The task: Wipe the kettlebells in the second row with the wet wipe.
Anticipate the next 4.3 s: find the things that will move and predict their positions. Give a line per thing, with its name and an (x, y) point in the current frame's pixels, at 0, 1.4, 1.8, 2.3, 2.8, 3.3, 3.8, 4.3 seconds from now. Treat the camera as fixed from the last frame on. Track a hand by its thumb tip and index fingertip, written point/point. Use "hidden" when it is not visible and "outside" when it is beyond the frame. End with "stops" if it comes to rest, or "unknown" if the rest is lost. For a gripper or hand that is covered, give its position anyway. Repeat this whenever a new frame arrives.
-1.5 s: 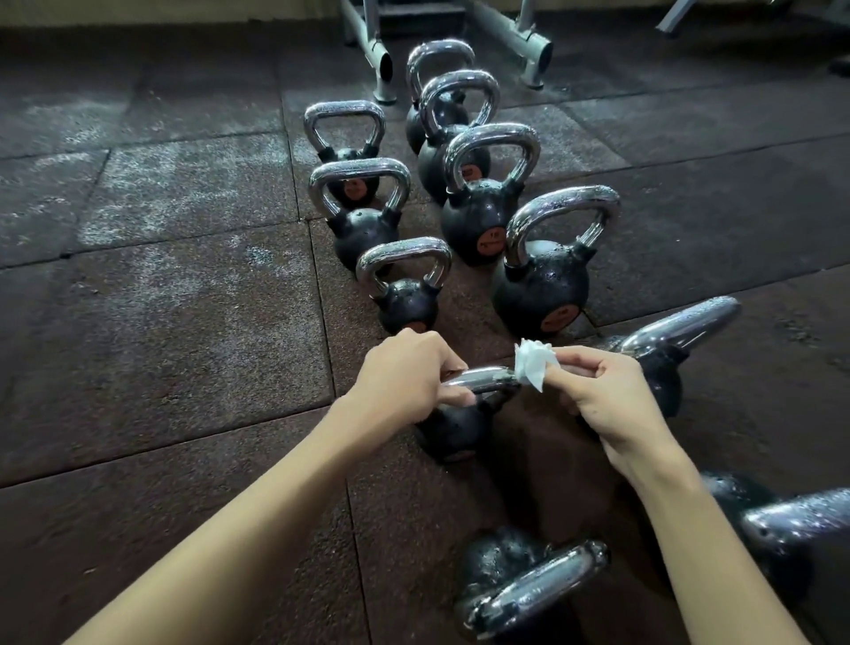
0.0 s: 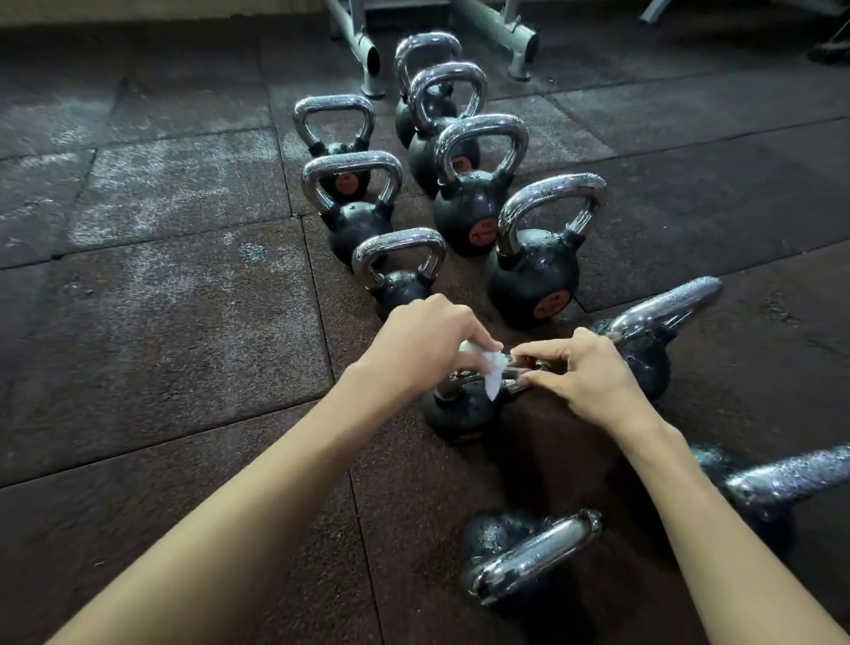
white wet wipe: (490, 368) (463, 368) (471, 372) (458, 353) (462, 342) (478, 355) (516, 414) (461, 374)
small black kettlebell with chrome handle: (466, 399) (468, 402) (480, 402) (475, 393) (476, 397) (469, 383) (456, 373) (451, 366)
left hand: (500, 359)/(497, 337) (448, 377)/(448, 351) (456, 388)/(449, 361) (457, 365)/(444, 350) (457, 357)/(443, 347) (474, 373)/(462, 360) (496, 424)/(494, 410) (452, 392)/(440, 374)
right hand: (516, 379)/(506, 352) (514, 388)/(512, 368) (536, 396)/(534, 375) (512, 394)/(522, 381) (494, 376)/(494, 364) (488, 369)/(487, 364) (476, 352)/(479, 352) (451, 344)/(461, 340)

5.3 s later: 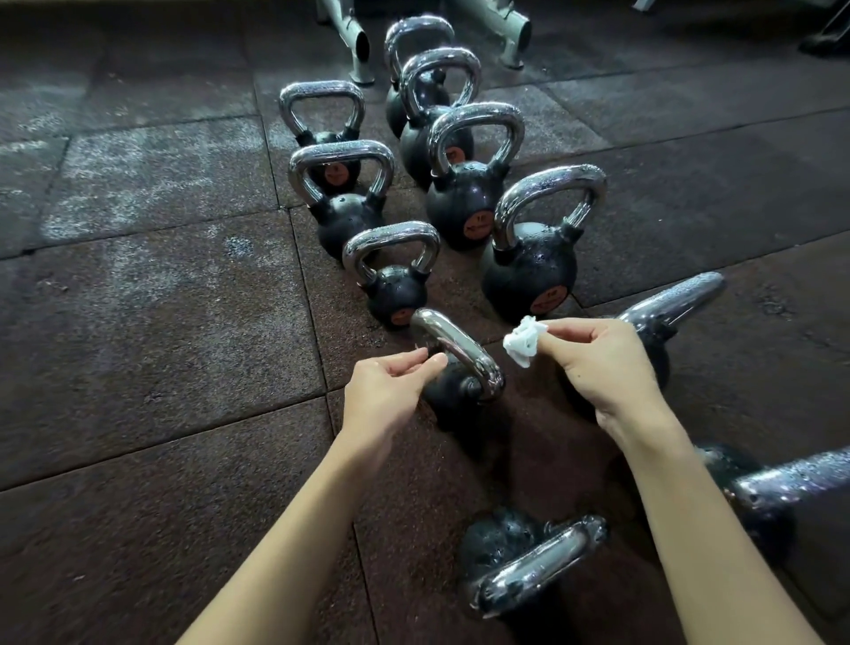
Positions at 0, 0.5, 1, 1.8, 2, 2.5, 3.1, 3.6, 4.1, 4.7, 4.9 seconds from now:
white wet wipe: (523, 340) (515, 340) (503, 338) (390, 373) (393, 376) (377, 366) (378, 391) (409, 417) (438, 428) (391, 365) (390, 365)
small black kettlebell with chrome handle: (456, 370) (456, 372) (455, 371) (412, 406) (408, 408) (411, 403) (410, 408) (410, 398) (413, 392) (411, 401) (405, 397)
left hand: (448, 355)/(431, 350) (470, 349)/(442, 341) (471, 337)/(452, 342) (383, 405)/(391, 395) (385, 405)/(391, 405) (383, 405)/(384, 397) (381, 404)/(383, 394) (380, 398)/(379, 393) (387, 394)/(378, 383) (384, 402)/(384, 389) (380, 397)/(380, 386)
right hand: (525, 331)/(527, 325) (520, 330)/(519, 325) (509, 328)/(509, 324) (393, 362)/(386, 358) (393, 368)/(383, 360) (376, 359)/(374, 350) (376, 388)/(372, 379) (401, 413)/(397, 400) (432, 425)/(426, 404) (391, 375)/(396, 367) (394, 369)/(392, 358)

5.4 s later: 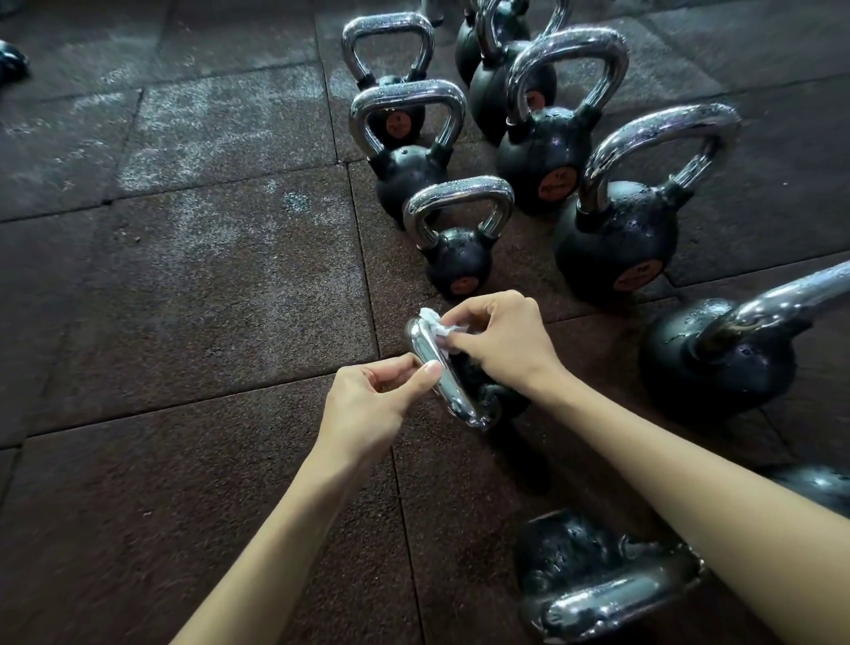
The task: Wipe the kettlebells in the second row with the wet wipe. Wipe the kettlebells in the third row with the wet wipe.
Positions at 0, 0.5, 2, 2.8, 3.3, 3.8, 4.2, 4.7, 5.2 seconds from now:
white wet wipe: (438, 326) (452, 367) (607, 286) (614, 288) (617, 298) (633, 313) (613, 275) (535, 189) (462, 174)
small black kettlebell with chrome handle: (471, 379) (471, 377) (527, 363) (509, 356) (508, 360) (508, 358) (515, 356) stops
left hand: (442, 367)/(440, 359) (439, 368)/(439, 358) (551, 336)/(557, 287) (492, 346)/(487, 312) (497, 353)/(461, 342) (499, 356)/(461, 343) (510, 356)/(485, 334) (453, 197)/(441, 162) (447, 200)/(441, 183)
right hand: (438, 336)/(440, 328) (449, 376)/(449, 371) (616, 287)/(619, 275) (628, 284)/(631, 276) (630, 296)/(632, 287) (644, 311)/(648, 302) (626, 269)/(630, 263) (549, 183)/(545, 178) (472, 163)/(468, 157)

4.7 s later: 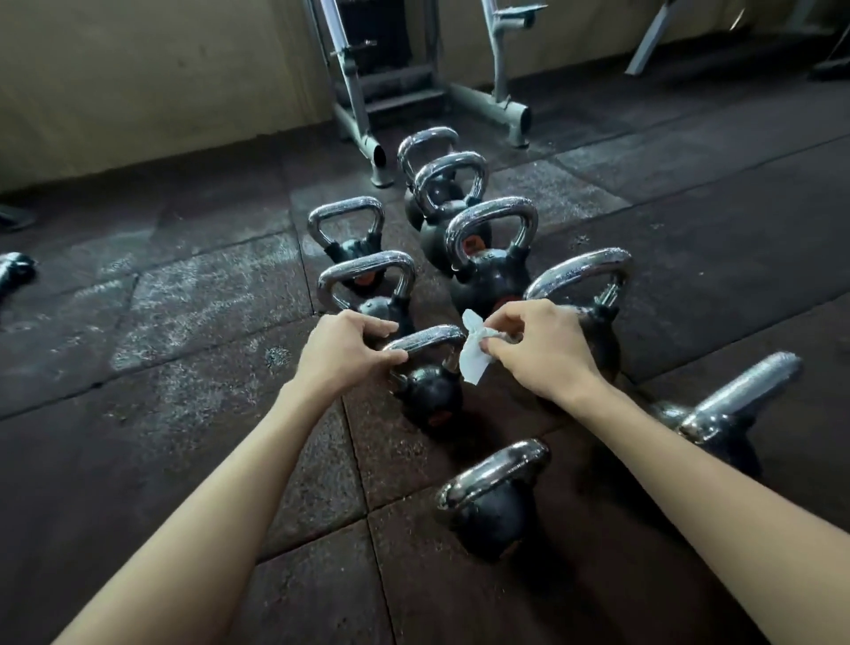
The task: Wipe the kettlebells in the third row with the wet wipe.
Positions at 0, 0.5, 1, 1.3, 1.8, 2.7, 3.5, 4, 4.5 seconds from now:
white wet wipe: (475, 346) (417, 328) (414, 325) (405, 333) (432, 320) (398, 335) (452, 314) (415, 313) (397, 327)
small black kettlebell with chrome handle: (428, 379) (417, 374) (405, 371) (402, 369) (407, 365) (379, 368) (392, 363) (393, 362) (410, 370)
left hand: (409, 357)/(396, 327) (407, 353)/(401, 337) (397, 353)/(394, 340) (402, 349)/(397, 337) (404, 350)/(400, 335) (371, 354)/(368, 345) (415, 336)/(405, 336) (415, 317)/(422, 288) (395, 322)/(396, 317)
right hand: (486, 339)/(481, 337) (424, 319)/(420, 313) (416, 324)/(414, 310) (413, 332)/(400, 315) (439, 322)/(423, 305) (405, 336)/(399, 324) (451, 323)/(450, 309) (414, 321)/(424, 312) (436, 344)/(429, 322)

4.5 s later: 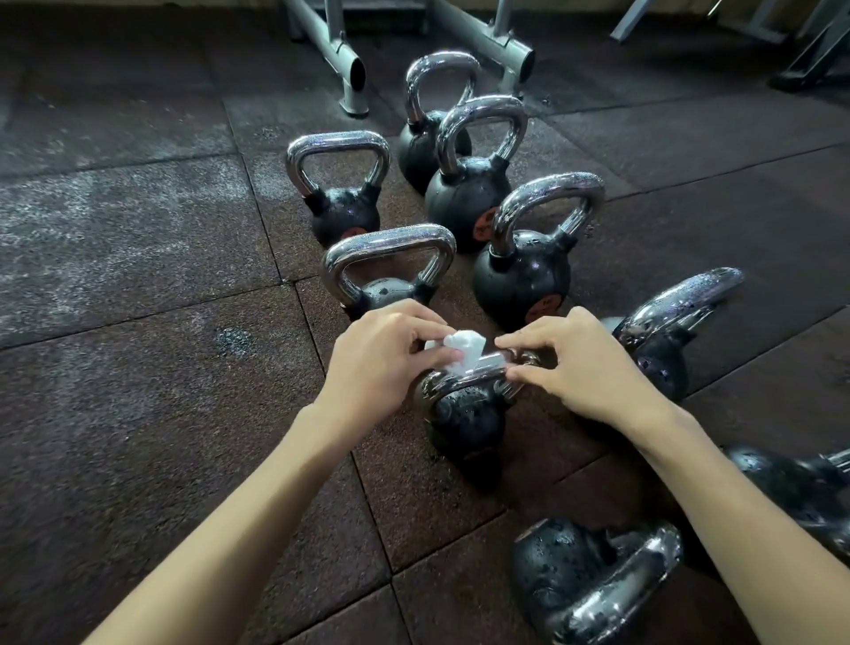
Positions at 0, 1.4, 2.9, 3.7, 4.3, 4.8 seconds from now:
white wet wipe: (464, 350) (453, 369) (428, 381) (430, 365) (433, 368) (448, 375)
small black kettlebell with chrome handle: (469, 404) (477, 406) (467, 406) (472, 400) (443, 397) (440, 401)
left hand: (465, 345)/(458, 332) (451, 380)/(446, 353) (423, 391)/(406, 382) (422, 374)/(408, 367) (431, 372)/(410, 365) (444, 388)/(426, 372)
right hand: (507, 372)/(496, 339) (532, 371)/(523, 349) (505, 370)/(506, 348) (529, 380)/(513, 351) (472, 374)/(454, 344) (482, 385)/(458, 352)

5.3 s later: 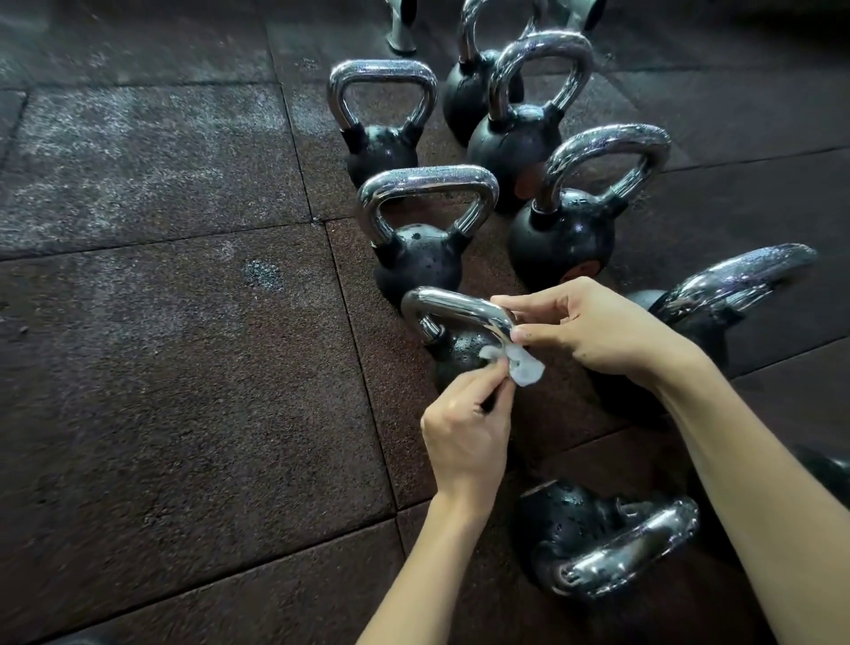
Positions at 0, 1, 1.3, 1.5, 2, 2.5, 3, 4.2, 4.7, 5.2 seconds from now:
white wet wipe: (517, 363) (504, 318) (545, 326) (567, 315) (622, 310) (521, 335) (450, 331) (412, 380) (448, 414) (440, 347)
small black kettlebell with chrome handle: (462, 344) (503, 357) (503, 357) (503, 357) (509, 353) (462, 368) (462, 373) (425, 367) (431, 368) (432, 371)
left hand: (502, 378)/(496, 355) (500, 330)/(493, 312) (522, 344)/(526, 318) (499, 341)/(489, 335) (517, 322)/(524, 336) (428, 351)/(432, 356) (445, 396)/(438, 355) (398, 377)/(405, 354) (407, 373)/(402, 357) (395, 376)/(392, 361)
right hand: (511, 335)/(492, 303) (527, 346)/(521, 277) (541, 329)/(535, 303) (569, 320)/(568, 301) (616, 313)/(619, 298) (527, 334)/(514, 322) (450, 332)/(442, 324) (423, 390)/(410, 369) (462, 418)/(444, 407) (447, 352)/(443, 339)

